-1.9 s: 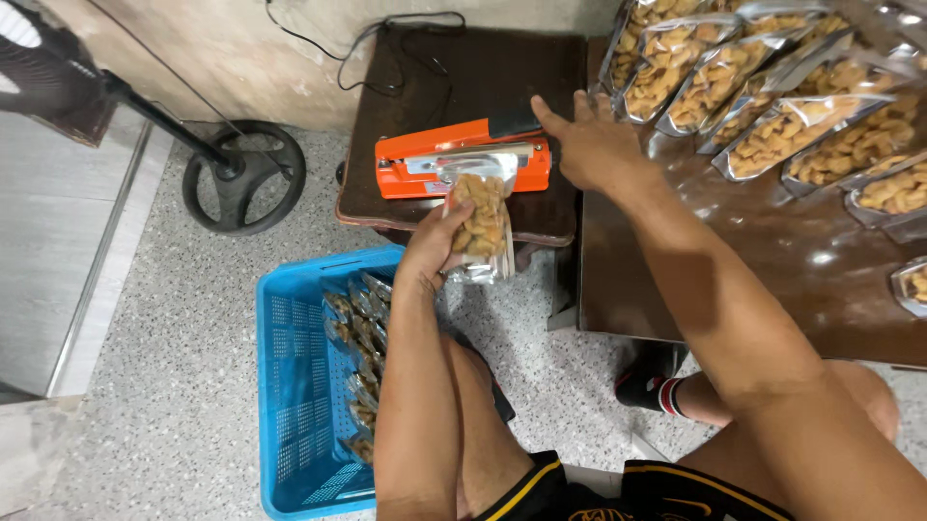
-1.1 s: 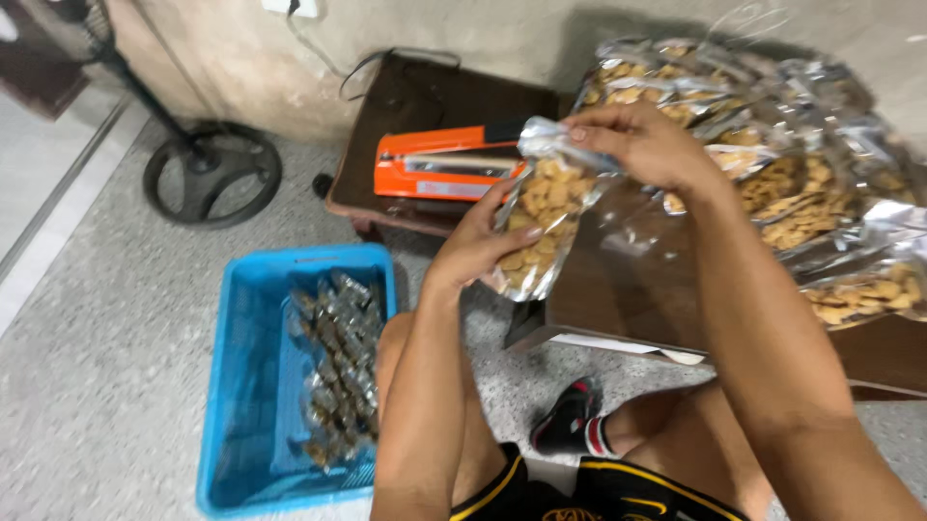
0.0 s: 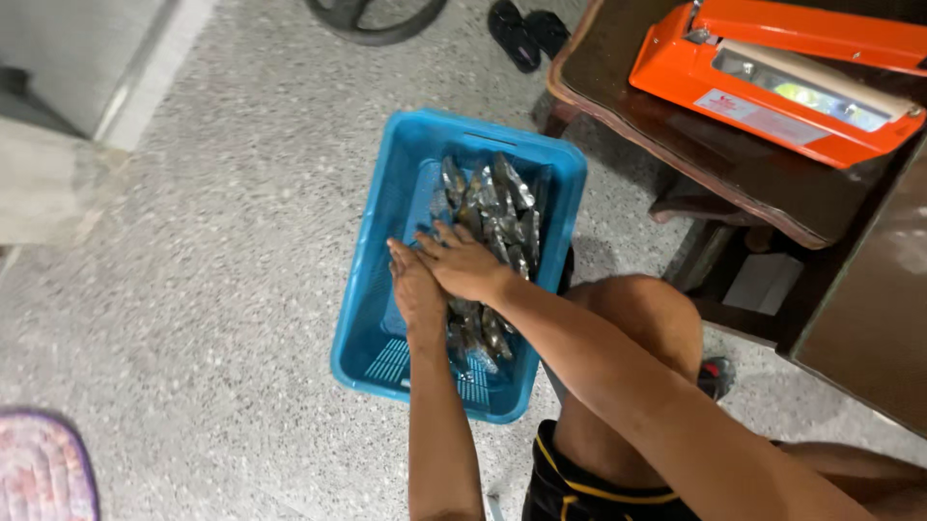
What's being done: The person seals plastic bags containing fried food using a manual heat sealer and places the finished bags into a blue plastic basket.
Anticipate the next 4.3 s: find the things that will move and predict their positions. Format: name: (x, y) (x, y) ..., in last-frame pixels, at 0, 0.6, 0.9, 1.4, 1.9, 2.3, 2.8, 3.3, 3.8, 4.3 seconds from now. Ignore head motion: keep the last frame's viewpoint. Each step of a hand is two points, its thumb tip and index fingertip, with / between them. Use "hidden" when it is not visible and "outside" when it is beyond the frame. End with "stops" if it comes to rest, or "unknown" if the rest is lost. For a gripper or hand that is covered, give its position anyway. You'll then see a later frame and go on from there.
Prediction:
clear pouch of fried snacks: (439, 268) (439, 248) hidden hidden hidden hidden hidden hidden hidden hidden
clear pouch of fried snacks: outside outside outside outside outside outside (774, 199) (727, 173) (720, 171) (709, 171)
left hand: (426, 258)/(387, 238) (449, 238)/(438, 220) (461, 217)/(441, 209) outside outside outside outside/(893, 187) (841, 119)/(810, 146) (839, 112)/(811, 145) (821, 112)/(789, 144)
right hand: (436, 271)/(413, 248) (415, 262)/(399, 255) (463, 259)/(425, 216) outside outside outside outside outside outside outside

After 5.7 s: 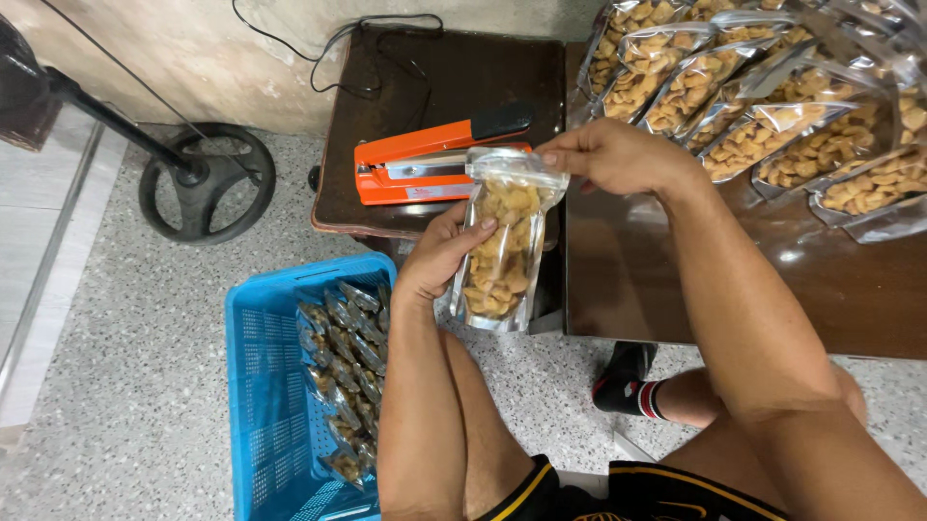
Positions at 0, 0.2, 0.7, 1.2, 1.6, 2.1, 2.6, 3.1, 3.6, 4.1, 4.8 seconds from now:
clear pouch of fried snacks: (505, 240) (508, 238) (472, 221) (464, 220) (463, 220) (466, 224) (502, 251) (330, 347) (299, 424) (338, 404) hidden
left hand: (494, 222)/(502, 204) (497, 219)/(500, 202) (455, 188)/(471, 197) (447, 184)/(464, 199) (447, 184)/(462, 200) (451, 186)/(464, 205) (490, 240)/(482, 206) (312, 362)/(256, 309) (282, 418)/(267, 411) (344, 387)/(323, 382) (301, 324)/(287, 346)
right hand: (545, 160)/(536, 156) (543, 161)/(532, 157) (558, 159)/(530, 101) (557, 170)/(532, 119) (557, 168)/(528, 122) (558, 171)/(528, 123) (544, 175)/(534, 119) (335, 309)/(326, 307) (288, 412)/(266, 410) (323, 407)/(317, 394) (319, 359)/(277, 344)

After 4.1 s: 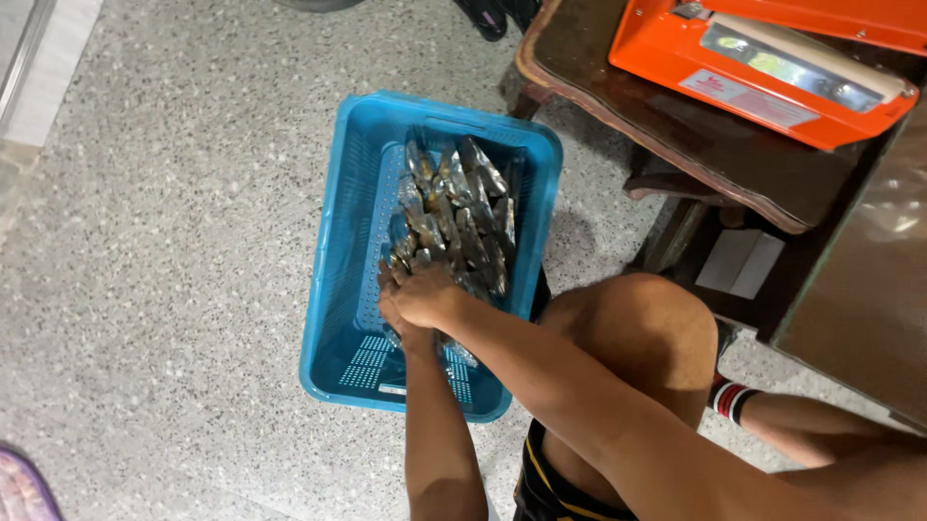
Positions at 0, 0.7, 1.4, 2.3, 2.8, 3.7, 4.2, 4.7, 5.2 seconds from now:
orange heat sealer: (775, 55) (775, 55) (775, 55) (775, 55) (775, 55) (767, 85) (763, 80) stops
clear pouch of fried snacks: outside outside outside outside (832, 211) (702, 161) (703, 160) stops
left hand: (417, 278)/(396, 263) (487, 229)/(450, 246) outside outside outside (826, 152)/(803, 149) (829, 152)/(795, 160) (830, 154)/(790, 159) (834, 157)/(792, 162)
right hand: (401, 298)/(394, 277) (496, 287)/(455, 246) outside outside outside outside outside outside outside

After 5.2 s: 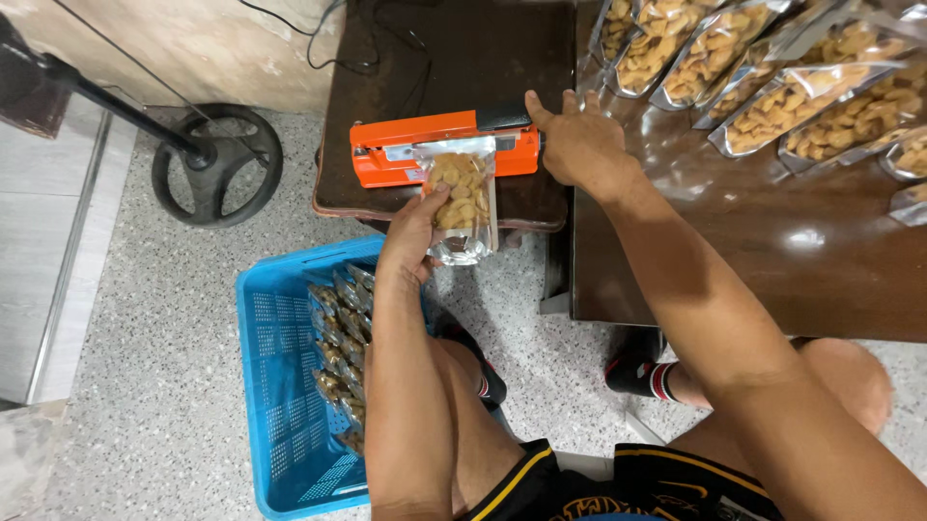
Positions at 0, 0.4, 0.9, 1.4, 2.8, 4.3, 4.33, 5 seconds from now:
orange heat sealer: (443, 146) (437, 140) (449, 143) (449, 143) (449, 143) (449, 143) (449, 143) (464, 140)
clear pouch of fried snacks: (461, 200) (470, 224) (398, 259) (292, 426) hidden hidden hidden hidden
left hand: (444, 187)/(453, 192) (454, 222)/(463, 215) (402, 306)/(354, 252) (278, 424)/(245, 411) (387, 290)/(381, 279) (591, 216)/(575, 181) (578, 215)/(563, 185) (463, 175)/(482, 179)
right hand: (564, 144)/(530, 92) (556, 138)/(531, 74) (422, 208)/(405, 197) (293, 407)/(275, 419) (399, 305)/(376, 284) (623, 117)/(617, 88) (616, 114)/(609, 76) (574, 126)/(550, 69)

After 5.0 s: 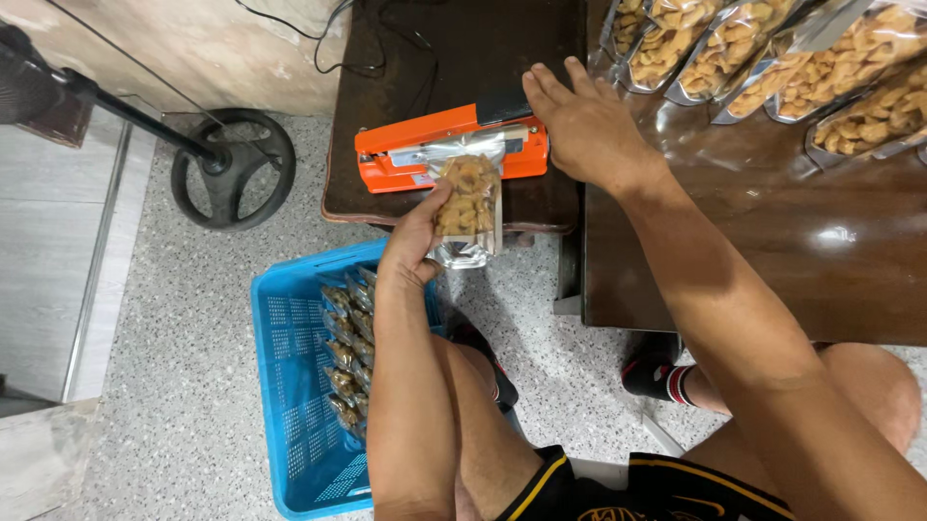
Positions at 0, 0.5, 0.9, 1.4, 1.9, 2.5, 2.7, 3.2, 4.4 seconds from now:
left hand: (446, 184)/(468, 186) (437, 183)/(460, 184) (436, 183)/(460, 185) (438, 184)/(457, 182) (447, 212)/(468, 201) (412, 311)/(390, 256) (314, 383)/(252, 341) (306, 437)/(276, 444) (303, 363)/(299, 359)
right hand: (559, 131)/(532, 74) (562, 143)/(530, 89) (559, 137)/(527, 91) (566, 140)/(527, 91) (562, 123)/(534, 59) (426, 220)/(412, 209) (301, 336)/(284, 336) (312, 427)/(294, 439) (334, 384)/(266, 354)

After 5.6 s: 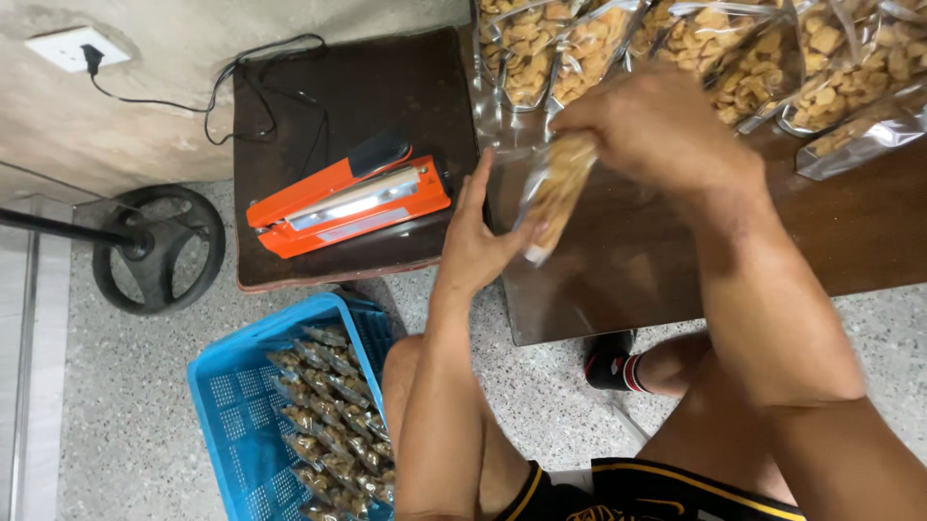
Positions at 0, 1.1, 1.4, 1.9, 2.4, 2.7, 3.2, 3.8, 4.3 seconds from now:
clear pouch of fried snacks: (558, 195) (375, 247) (371, 249) (368, 248) (371, 243) (380, 244) (412, 301) (398, 292) (376, 305)
left hand: (541, 223)/(489, 155) (338, 245)/(374, 236) (335, 244)/(368, 234) (331, 247)/(362, 233) (334, 240)/(365, 228) (348, 244)/(378, 233) (367, 334)/(391, 281) (342, 325)/(366, 275) (318, 353)/(341, 306)
right hand: (570, 144)/(553, 128) (465, 169)/(407, 127) (469, 176)/(414, 136) (466, 171)/(413, 138) (470, 169)/(414, 136) (457, 162)/(403, 121) (431, 172)/(411, 150) (425, 197)/(377, 178) (393, 213)/(359, 195)

